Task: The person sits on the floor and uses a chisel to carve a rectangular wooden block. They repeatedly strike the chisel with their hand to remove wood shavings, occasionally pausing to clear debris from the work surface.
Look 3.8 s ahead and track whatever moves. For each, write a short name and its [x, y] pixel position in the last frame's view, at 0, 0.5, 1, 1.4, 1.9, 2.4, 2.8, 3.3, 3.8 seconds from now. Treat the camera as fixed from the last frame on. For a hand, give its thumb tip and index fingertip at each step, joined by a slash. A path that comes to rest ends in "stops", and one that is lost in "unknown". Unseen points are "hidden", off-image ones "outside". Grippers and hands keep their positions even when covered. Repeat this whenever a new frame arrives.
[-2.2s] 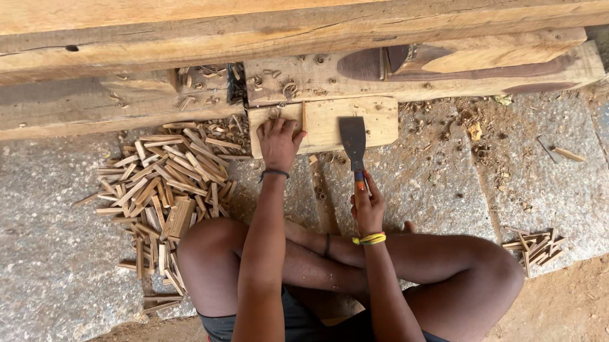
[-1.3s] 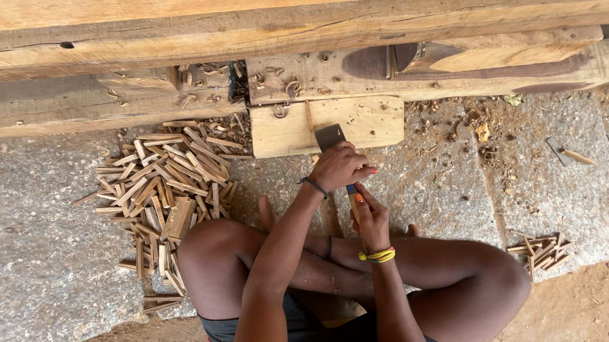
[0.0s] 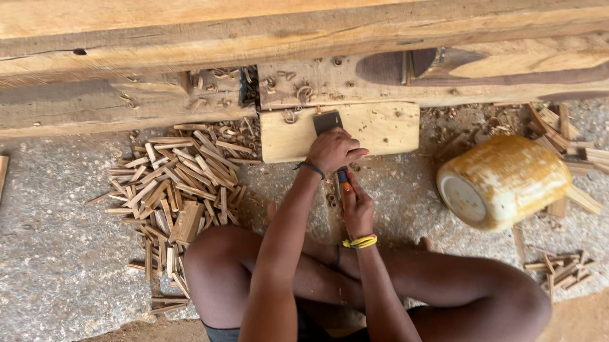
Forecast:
wide-bladed chisel with blue and wood handle: [338, 157] [338, 153] [357, 185] [351, 181] [350, 181] [346, 179] [343, 169] [346, 160] [366, 158]
left hand: [366, 154]/[352, 154] [370, 149]/[355, 148] [390, 187]/[378, 186] [385, 181]/[378, 179] [382, 178]/[370, 178] [378, 176]/[366, 171] [375, 167]/[364, 164] [382, 150]/[374, 145] [401, 170]/[387, 167]
right hand: [348, 187]/[349, 173] [348, 183]/[349, 167] [373, 217]/[368, 200] [368, 215]/[363, 197] [365, 212]/[362, 198] [355, 212]/[357, 195] [352, 202]/[352, 186] [351, 184]/[353, 169] [372, 194]/[366, 181]

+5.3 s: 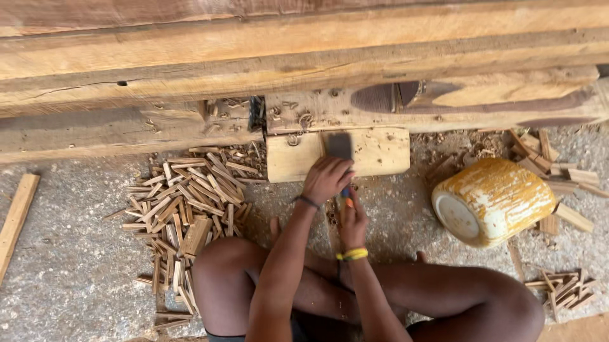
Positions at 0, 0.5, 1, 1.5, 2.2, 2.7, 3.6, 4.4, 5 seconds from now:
wide-bladed chisel with blue and wood handle: [343, 176] [361, 190] [363, 191] [343, 199] [332, 181] [328, 173] [359, 190] [361, 189] [351, 191]
thin wooden peg: [323, 143] [319, 145] [317, 145] [310, 144] [310, 144] [316, 143] [327, 142] [376, 95] [376, 95]
worn yellow and white plastic container: [494, 201] [494, 201] [494, 201] [494, 201] [494, 201] [494, 201] [494, 201] [494, 201] [524, 205]
left hand: [353, 170]/[349, 161] [327, 169]/[319, 153] [321, 161]/[309, 151] [360, 185]/[355, 165] [363, 176]/[347, 177] [350, 163]/[344, 161] [338, 137]/[329, 138] [402, 123]/[382, 102] [476, 223]/[499, 182]
right hand: [351, 201]/[354, 188] [365, 220]/[370, 206] [369, 220]/[372, 204] [352, 225]/[353, 210] [338, 210]/[343, 197] [338, 201]/[342, 187] [361, 218]/[367, 206] [360, 219]/[366, 205] [355, 219]/[356, 213]

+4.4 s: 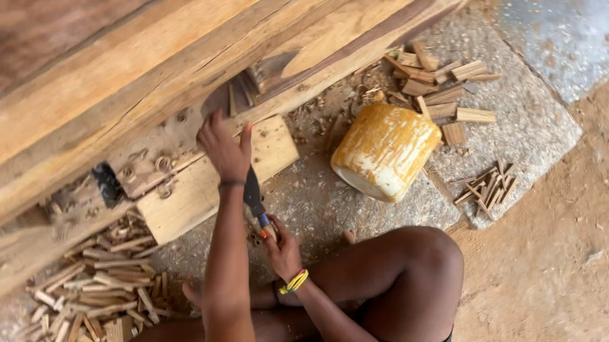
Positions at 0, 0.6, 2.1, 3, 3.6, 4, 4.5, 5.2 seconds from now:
wide-bladed chisel with blue and wood handle: [256, 205] [255, 205] [245, 214] [246, 210] [246, 210] [241, 212] [241, 218] [242, 213]
thin pale wooden peg: hidden hidden hidden hidden outside outside [124, 264] [166, 206]
worn yellow and white plastic container: [385, 152] [410, 140] [399, 128] stops
left hand: [250, 126]/[219, 113] [378, 178]/[375, 133] outside [29, 334]/[26, 331] [83, 295]/[84, 315] [60, 325]/[66, 327] [158, 226]/[151, 237] [182, 177]/[175, 186]
right hand: [267, 237]/[270, 217] [272, 231]/[272, 223] [255, 240]/[258, 237] [257, 239]/[265, 238] [255, 239]/[261, 237] [249, 240]/[256, 239] [254, 247]/[255, 244] [251, 245]/[254, 242]

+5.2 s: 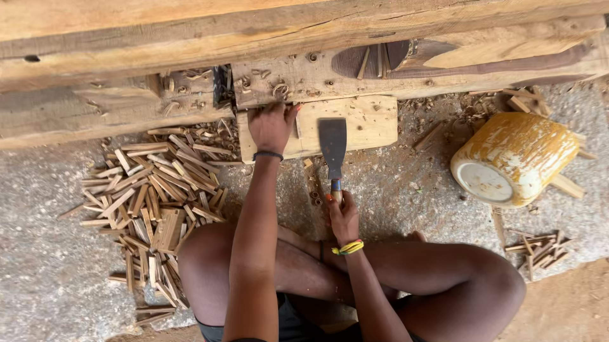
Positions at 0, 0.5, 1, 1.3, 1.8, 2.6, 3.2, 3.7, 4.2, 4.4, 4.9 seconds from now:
wide-bladed chisel with blue and wood handle: [335, 165] [339, 171] [340, 172] [338, 175] [327, 178] [317, 173] [312, 164] [309, 162] [309, 158] [337, 157] [329, 185]
thin pale wooden peg: [296, 123] [291, 126] [293, 123] [284, 128] [274, 127] stops
left hand: [298, 106]/[283, 112] [308, 139]/[294, 113] [306, 137]/[296, 114] [312, 139]/[290, 102] [362, 180]/[352, 173] [350, 170]/[338, 164] [345, 153]/[326, 154] [342, 154]/[329, 150] [336, 139]/[322, 144] [370, 168]/[357, 163] [361, 182]/[352, 176]
right hand: [331, 198]/[332, 196] [336, 205]/[337, 200] [338, 203]/[346, 190] [345, 205]/[351, 188] [342, 207]/[340, 192] [321, 202]/[317, 204] [319, 191]/[314, 196] [315, 189]/[313, 193] [315, 179]/[308, 185] [336, 184]/[327, 191] [337, 209]/[331, 208]

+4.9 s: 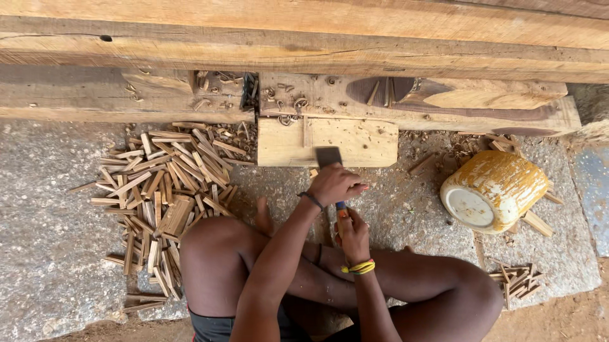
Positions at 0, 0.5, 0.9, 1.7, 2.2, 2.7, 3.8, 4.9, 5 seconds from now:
wide-bladed chisel with blue and wood handle: [337, 190] [329, 185] [329, 185] [326, 177] [324, 177] [323, 182] [355, 183] [351, 180] [350, 181]
thin pale wooden peg: [305, 131] [305, 131] [305, 131] [305, 131] [305, 131] [305, 131] [291, 118] [319, 128] [312, 125]
left hand: [366, 189]/[357, 185] [360, 179]/[350, 176] [359, 178]/[344, 178] [356, 175]/[341, 171] [355, 172]/[338, 170] [354, 179]/[334, 179] [289, 128]/[275, 114] [323, 139]/[309, 142] [315, 131]/[304, 142]
right hand: [344, 211]/[337, 212] [338, 211]/[335, 205] [336, 211]/[335, 206] [329, 205]/[324, 207] [326, 200]/[323, 201] [327, 206]/[321, 212] [356, 204]/[351, 209] [354, 202]/[349, 205] [353, 202]/[349, 204]

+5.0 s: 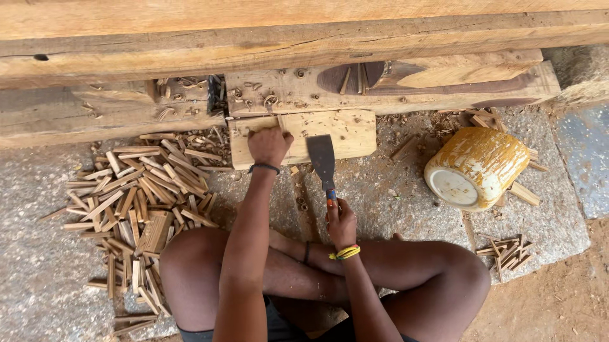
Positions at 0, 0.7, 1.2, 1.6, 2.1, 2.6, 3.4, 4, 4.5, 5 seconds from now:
wide-bladed chisel with blue and wood handle: [327, 180] [326, 177] [312, 183] [307, 182] [298, 177] [317, 171] [323, 174] stops
thin pale wooden peg: [282, 126] [287, 126] [289, 126] [289, 126] [295, 128] [301, 130] [274, 124] [277, 125] [281, 130] hidden
left hand: [287, 131]/[277, 144] [286, 121]/[270, 133] [344, 186]/[331, 178] [339, 180]/[324, 180] [326, 164]/[308, 166] [300, 142]/[289, 129] [291, 137]/[284, 142] [289, 140]/[273, 122] [297, 151]/[288, 129] [314, 147]/[298, 115]
right hand: [332, 201]/[329, 203] [330, 201]/[327, 205] [316, 201]/[311, 206] [312, 205]/[309, 214] [307, 201]/[305, 205] [324, 194]/[322, 200] [331, 193]/[328, 197] stops

